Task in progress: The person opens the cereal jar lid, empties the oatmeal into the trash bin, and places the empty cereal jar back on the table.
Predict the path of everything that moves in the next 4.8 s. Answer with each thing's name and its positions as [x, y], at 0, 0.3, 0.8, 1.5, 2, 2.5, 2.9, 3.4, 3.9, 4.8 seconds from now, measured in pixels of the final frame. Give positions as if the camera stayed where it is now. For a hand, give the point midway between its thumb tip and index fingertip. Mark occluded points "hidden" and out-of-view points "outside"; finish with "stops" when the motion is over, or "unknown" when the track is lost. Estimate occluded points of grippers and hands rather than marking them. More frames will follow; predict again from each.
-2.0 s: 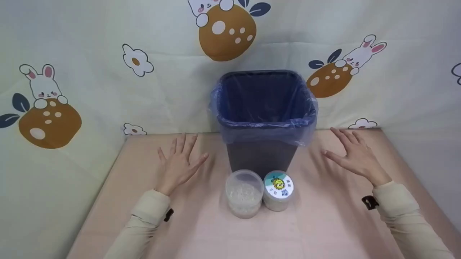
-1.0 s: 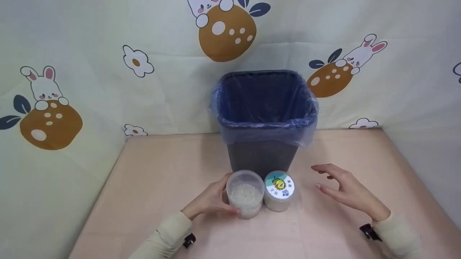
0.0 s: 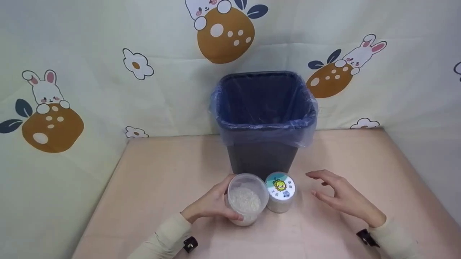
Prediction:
clear plastic oatmeal jar: [246, 204] [245, 202] [248, 198] [253, 194] [254, 190] [253, 188] [249, 196] [246, 191] [246, 186] [250, 192]
translucent round jar lid: [248, 193] [249, 191] [254, 189] [265, 190] [267, 186] [267, 184] [263, 193] [258, 188] [260, 182] [262, 191]
left hand: [242, 199] [242, 198] [247, 196] [256, 194] [256, 190] [257, 188] [253, 196] [250, 191] [250, 187] [252, 191]
right hand: [306, 186] [302, 186] [290, 184] [264, 189] [257, 188] [257, 186] [256, 204] [253, 196] [255, 174] [253, 193]

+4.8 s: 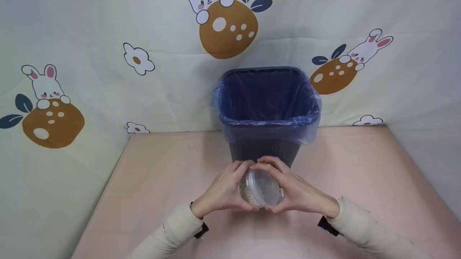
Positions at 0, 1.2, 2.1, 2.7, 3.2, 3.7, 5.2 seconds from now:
clear plastic oatmeal jar: [251, 189] [236, 185] [228, 183] [226, 185] [224, 186] [223, 188] [220, 195]
translucent round jar lid: [264, 188] [297, 182] [315, 176] [314, 171] [318, 168] stops
left hand: [254, 188] [233, 185] [223, 184] [221, 186] [220, 187] [219, 188] [216, 195]
right hand: [255, 190] [290, 190] [310, 177] [309, 175] [310, 162] [319, 118] [305, 96]

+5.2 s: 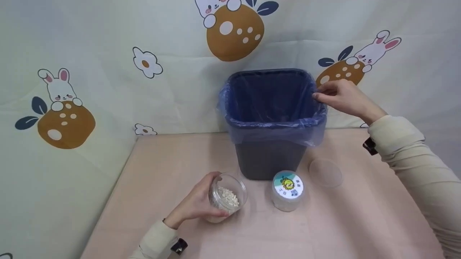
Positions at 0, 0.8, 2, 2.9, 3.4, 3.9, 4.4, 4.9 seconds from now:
clear plastic oatmeal jar: [226, 196] [212, 178] [190, 105] [212, 86] [213, 82] [216, 80] [216, 77] [217, 76]
left hand: [222, 196] [208, 178] [187, 104] [211, 85] [215, 81] [220, 80] [224, 79] [225, 80]

